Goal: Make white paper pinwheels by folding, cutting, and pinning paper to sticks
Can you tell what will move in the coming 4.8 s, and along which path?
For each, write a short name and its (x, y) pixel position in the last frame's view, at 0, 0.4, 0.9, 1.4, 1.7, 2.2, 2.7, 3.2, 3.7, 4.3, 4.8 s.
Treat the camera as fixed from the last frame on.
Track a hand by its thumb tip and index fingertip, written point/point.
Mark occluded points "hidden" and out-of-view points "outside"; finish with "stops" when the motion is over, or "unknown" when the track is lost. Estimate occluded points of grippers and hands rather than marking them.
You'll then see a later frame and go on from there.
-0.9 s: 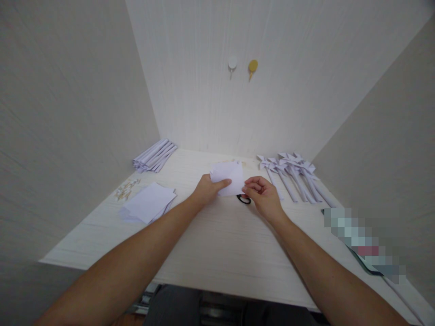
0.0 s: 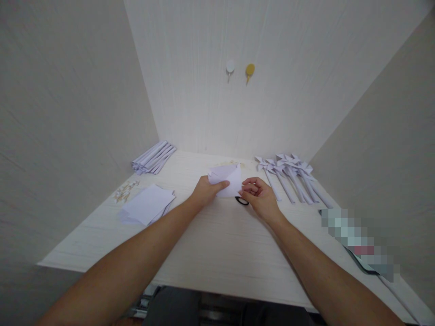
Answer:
white paper square with diagonal cuts: (226, 180) (226, 181) (219, 177) (220, 176) (216, 176) (210, 113) outside (201, 26) (202, 22) (202, 24) (202, 33)
black-handled scissors: (240, 199) (240, 199) (240, 199) (242, 192) (245, 197) (266, 231) hidden hidden hidden hidden hidden
left hand: (230, 182)/(227, 179) (231, 183)/(228, 180) (227, 178)/(222, 174) (226, 178)/(221, 174) (222, 177)/(217, 175) (222, 112)/(213, 117) unknown
right hand: (237, 192)/(244, 185) (237, 192)/(243, 187) (240, 192)/(241, 189) (242, 198)/(245, 195) (248, 201)/(251, 204) (258, 222)/(262, 224) (265, 150)/(265, 155) (265, 148)/(277, 150) (264, 147)/(279, 150) (263, 145)/(283, 149) (265, 145)/(283, 149)

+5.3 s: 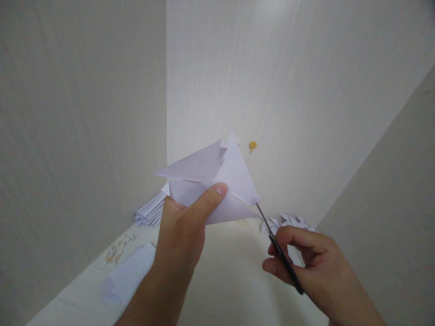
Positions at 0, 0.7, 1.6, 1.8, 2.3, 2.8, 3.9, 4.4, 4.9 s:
white paper square with diagonal cuts: (212, 183) (213, 182) (212, 182) (207, 181) (254, 232) (264, 208) (249, 204) (250, 200) (234, 191)
black-handled scissors: (273, 238) (274, 238) (274, 237) (273, 237) (322, 220) (345, 219) (321, 217) (316, 220) (295, 218)
right hand: (258, 259)/(276, 264) (259, 259)/(280, 266) (259, 260)/(282, 267) (264, 256)/(277, 256) (279, 228)/(291, 222) (295, 216)/(311, 215) (278, 218)/(290, 218) (276, 217)/(290, 218) (269, 224)/(274, 226)

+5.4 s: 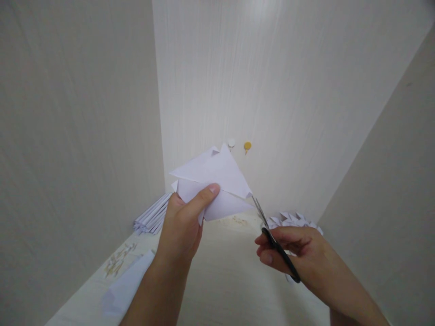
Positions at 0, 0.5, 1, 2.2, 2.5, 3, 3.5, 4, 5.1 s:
white paper square with diagonal cuts: (212, 183) (213, 183) (213, 183) (211, 182) (209, 181) (251, 226) (256, 221) (250, 205) (226, 190)
black-handled scissors: (268, 232) (269, 232) (269, 233) (269, 234) (271, 234) (297, 211) (313, 211) (311, 211) (302, 227)
left hand: (220, 183)/(213, 165) (220, 183)/(217, 171) (222, 183)/(216, 171) (220, 181)/(219, 178) (216, 182)/(215, 179) (238, 228)/(241, 240) (255, 223)/(249, 212) (253, 209)/(253, 215) (231, 194)/(228, 191)
right hand: (255, 255)/(255, 249) (255, 253)/(259, 257) (255, 251)/(266, 263) (254, 253)/(278, 266) (257, 250)/(271, 264) (275, 225)/(275, 214) (281, 220)/(288, 219) (279, 223)/(281, 221) (284, 243)/(276, 238)

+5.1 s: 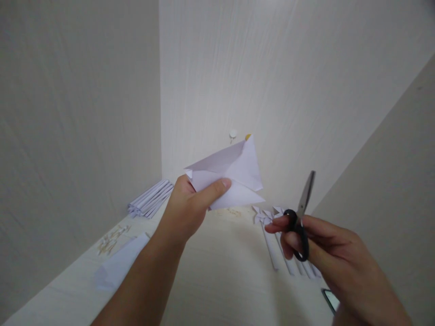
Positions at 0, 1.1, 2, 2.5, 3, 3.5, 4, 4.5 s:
white paper square with diagonal cuts: (228, 177) (257, 210) (228, 178) (224, 173) (220, 174) (220, 173) (218, 171) (250, 213)
black-handled scissors: (300, 217) (278, 259) (279, 210) (279, 222) (277, 225) (275, 225) (274, 226) (331, 204)
left hand: (232, 180)/(230, 178) (253, 207)/(257, 198) (233, 180)/(234, 177) (232, 178)/(231, 174) (228, 178)/(225, 178) (227, 175)/(221, 173) (227, 172)/(220, 170) (247, 208)/(242, 216)
right hand: (281, 231)/(272, 227) (260, 244)/(258, 255) (263, 228)/(267, 224) (265, 236)/(279, 235) (263, 239)/(280, 244) (262, 239)/(280, 247) (261, 239)/(281, 249) (291, 214)/(299, 213)

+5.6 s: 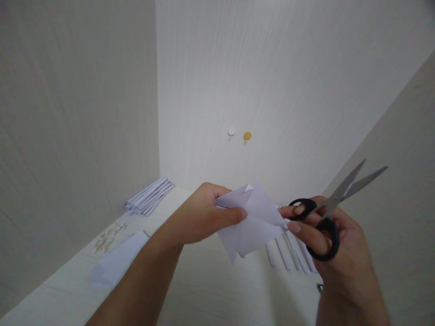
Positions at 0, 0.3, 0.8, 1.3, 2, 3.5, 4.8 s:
white paper square with diagonal cuts: (250, 218) (251, 216) (246, 191) (227, 173) (220, 166) (219, 167) (252, 221)
black-handled scissors: (330, 206) (327, 208) (328, 203) (286, 214) (274, 223) (274, 221) (331, 203)
left hand: (250, 216)/(248, 223) (249, 209)/(245, 213) (250, 191)/(249, 191) (233, 172)/(230, 173) (227, 167)/(222, 163) (225, 166)/(220, 161) (251, 224)/(260, 227)
right hand: (282, 218)/(294, 214) (280, 215)/(294, 214) (276, 203)/(290, 203) (264, 233)/(275, 228) (256, 239)/(273, 238) (257, 236)/(276, 240) (284, 212)/(300, 208)

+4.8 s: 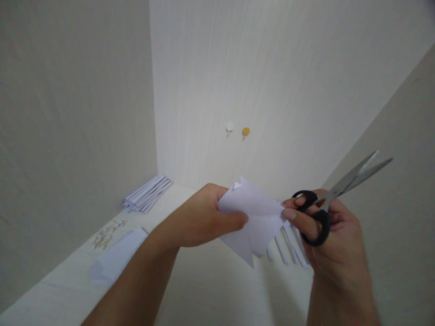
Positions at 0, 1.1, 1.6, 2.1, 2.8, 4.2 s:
white paper square with diagonal cuts: (250, 217) (221, 170) (215, 165) (213, 165) (212, 165) (171, 285)
black-handled scissors: (328, 199) (284, 203) (268, 221) (269, 219) (268, 218) (232, 278)
left hand: (249, 220)/(258, 224) (229, 170)/(226, 162) (227, 161)/(218, 148) (224, 162)/(217, 149) (224, 162)/(218, 151) (171, 286)/(171, 283)
right hand: (282, 208)/(297, 204) (262, 216)/(275, 222) (251, 239)/(268, 238) (251, 235)/(269, 237) (252, 234)/(275, 240) (233, 288)/(240, 277)

